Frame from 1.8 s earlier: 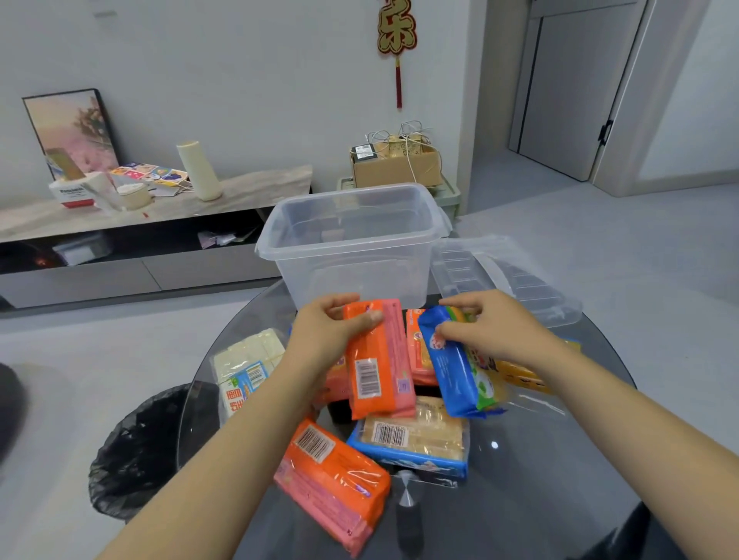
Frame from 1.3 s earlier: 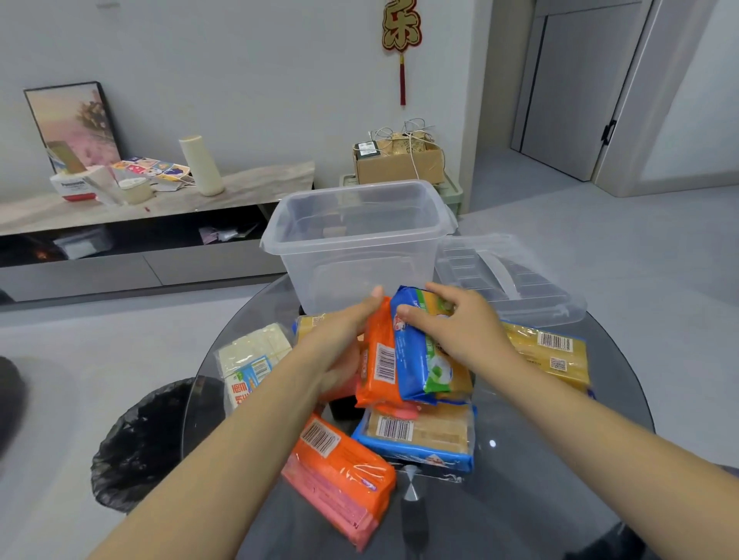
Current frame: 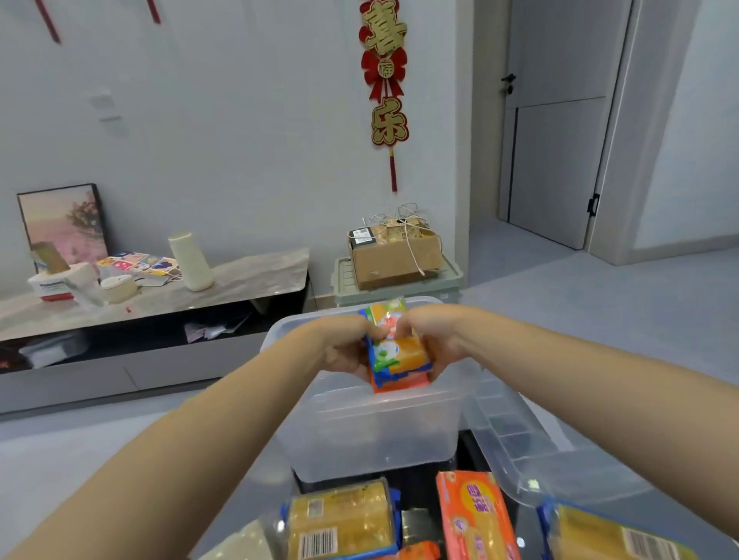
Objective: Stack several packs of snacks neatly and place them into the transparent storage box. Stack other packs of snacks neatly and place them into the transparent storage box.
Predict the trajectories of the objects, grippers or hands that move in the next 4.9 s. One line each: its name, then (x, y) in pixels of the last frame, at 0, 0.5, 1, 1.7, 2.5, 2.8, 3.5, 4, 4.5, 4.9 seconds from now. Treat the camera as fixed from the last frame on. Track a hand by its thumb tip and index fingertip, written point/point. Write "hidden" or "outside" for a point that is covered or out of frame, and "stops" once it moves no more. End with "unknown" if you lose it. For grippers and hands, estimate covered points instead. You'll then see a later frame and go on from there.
orange and pink snack pack: (400, 379) (419, 423) (428, 431) stops
yellow, blue and green snack pack: (395, 341) (412, 377) (421, 389) stops
orange and pink snack pack: (477, 520) (477, 520) (477, 520) (477, 520) (496, 524) (481, 514) outside (361, 360) (372, 424) (376, 436)
yellow and blue snack pack: (618, 539) (618, 539) (618, 539) (618, 539) outside outside (453, 459) (358, 311) (362, 378) (371, 389)
left hand: (388, 338)/(390, 338) (396, 389)/(415, 388) (402, 362)/(395, 363) (503, 504)/(501, 480) (533, 519)/(463, 491) (489, 480)/(455, 476) (459, 444)/(474, 437) (354, 287)/(362, 300) (350, 369)/(354, 375) (356, 380)/(363, 384)
right hand: (395, 344)/(392, 346) (408, 360)/(406, 369) (410, 333)/(409, 327) (556, 523)/(524, 485) outside/(611, 549) (599, 541)/(603, 526) (474, 422)/(456, 419) (373, 298)/(371, 305) (372, 355)/(372, 363) (394, 344)/(392, 360)

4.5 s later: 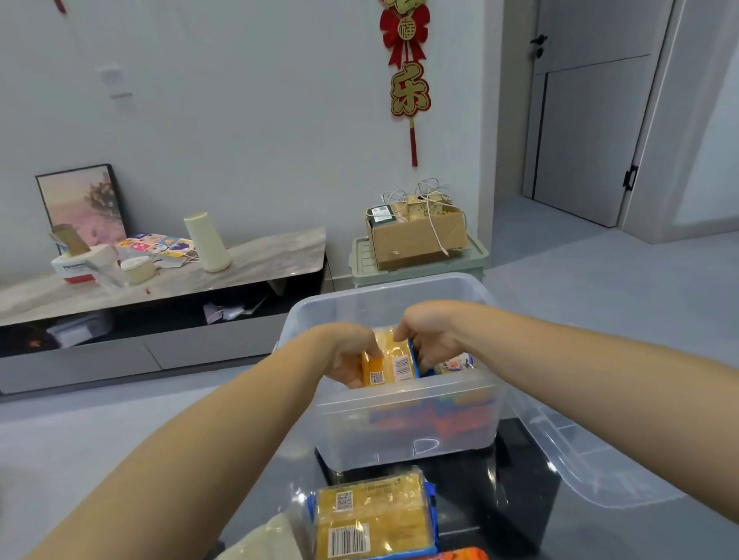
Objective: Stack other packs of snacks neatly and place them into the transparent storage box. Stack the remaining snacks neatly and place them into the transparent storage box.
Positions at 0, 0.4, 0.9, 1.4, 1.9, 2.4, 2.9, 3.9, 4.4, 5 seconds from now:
orange and pink snack pack: (402, 413) (408, 427) stops
yellow and blue snack pack: (390, 365) (401, 376) (403, 399) stops
orange and pink snack pack: (453, 555) (453, 555) (453, 555) outside outside (419, 543) (395, 540) (438, 497) (356, 367) (349, 434)
tan and blue snack pack: outside outside outside outside outside outside outside (428, 406) (354, 323) (345, 381)
left hand: (376, 355)/(380, 360) (384, 366)/(390, 371) (390, 342)/(405, 319) outside/(433, 545) outside (411, 555)/(404, 513) (379, 540)/(370, 534) (404, 394)/(430, 388) (340, 314)/(345, 328) (339, 366)/(343, 369)
right hand: (401, 340)/(400, 348) (425, 328)/(423, 346) (424, 332)/(402, 321) outside/(443, 538) outside outside outside (452, 409)/(419, 387) (370, 333)/(360, 333) (359, 366)/(366, 371)

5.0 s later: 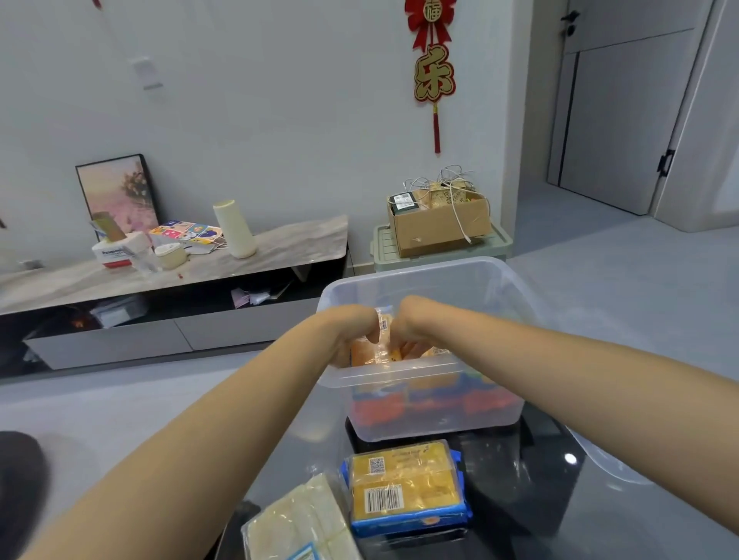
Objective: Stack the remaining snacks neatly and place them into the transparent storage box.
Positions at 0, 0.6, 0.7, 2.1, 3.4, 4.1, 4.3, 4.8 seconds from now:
tan and blue snack pack: (375, 358) (379, 393) stops
orange and pink snack pack: hidden hidden hidden outside (438, 326) (426, 336) (431, 335) (429, 345)
yellow and blue snack pack: (405, 486) (405, 486) (405, 486) outside (523, 301) (471, 332) (474, 329) (480, 321)
left hand: (370, 343)/(374, 346) (371, 334)/(372, 334) (371, 316)/(384, 306) outside (434, 323)/(439, 299) (407, 334)/(412, 332) (418, 339)/(412, 337) (401, 320)/(406, 295)
right hand: (388, 345)/(396, 349) (402, 335)/(397, 341) (397, 330)/(390, 329) outside (493, 310)/(530, 309) (467, 322)/(457, 314) (477, 327)/(463, 329) (448, 322)/(436, 303)

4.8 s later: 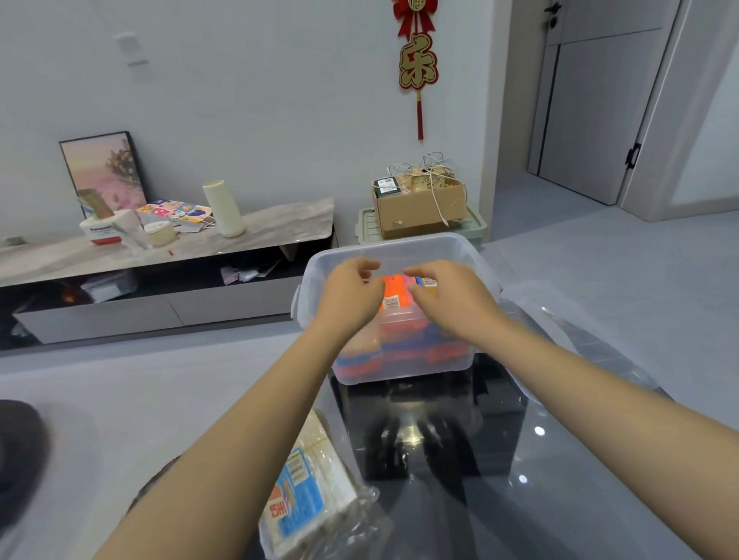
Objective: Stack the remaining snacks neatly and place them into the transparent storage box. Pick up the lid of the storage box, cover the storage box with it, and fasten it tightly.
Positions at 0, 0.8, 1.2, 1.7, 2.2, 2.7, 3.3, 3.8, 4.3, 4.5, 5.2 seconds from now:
large white snack pack with blue label: (305, 487) (302, 483) (318, 479) (348, 308) (352, 266) (350, 299) (350, 288) stops
transparent storage box lid: (566, 337) (566, 337) (566, 337) (566, 337) (566, 337) (566, 337) (566, 337) (566, 337) (562, 341) (586, 327) (472, 231)
left hand: (373, 279)/(379, 261) (311, 472)/(287, 428) (323, 460)/(298, 403) (354, 288)/(324, 255) (345, 251)/(361, 249) (336, 280)/(345, 280) (420, 286)/(432, 266) (544, 370)/(551, 354) (537, 367)/(536, 355) (547, 351)/(546, 331) (452, 251)/(439, 212)
right hand: (410, 280)/(403, 267) (315, 475)/(326, 434) (342, 473)/(320, 453) (366, 300)/(363, 267) (353, 241)/(348, 250) (357, 277)/(355, 290) (449, 278)/(426, 266) (576, 371)/(565, 352) (551, 333)/(575, 336) (581, 325)/(601, 333) (485, 226)/(518, 247)

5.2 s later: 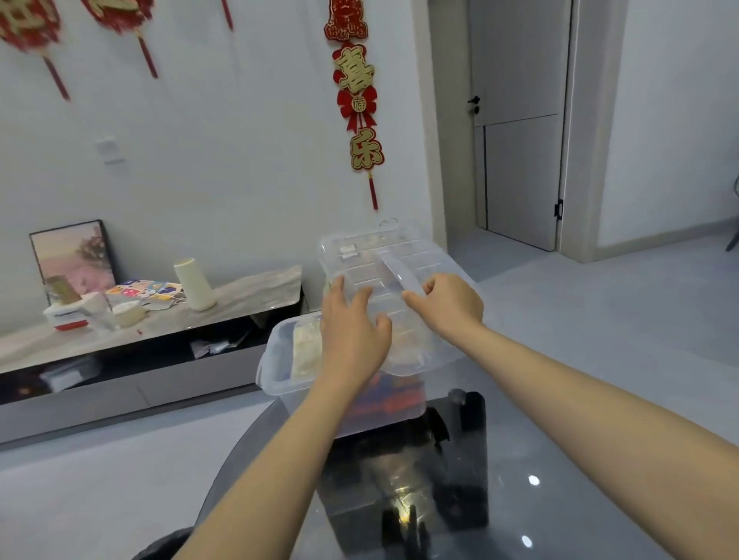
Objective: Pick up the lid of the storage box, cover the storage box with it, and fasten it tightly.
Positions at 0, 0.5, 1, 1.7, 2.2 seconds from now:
transparent storage box lid: (398, 294) (343, 333) (349, 337) stops
left hand: (381, 313)/(370, 282) (297, 346)/(282, 326) (301, 344)/(288, 332) (280, 347)/(247, 344) (283, 345)/(263, 355)
right hand: (409, 290)/(433, 305) (346, 329)/(350, 322) (362, 326)/(358, 320) (394, 316)/(423, 317) (398, 314)/(413, 315)

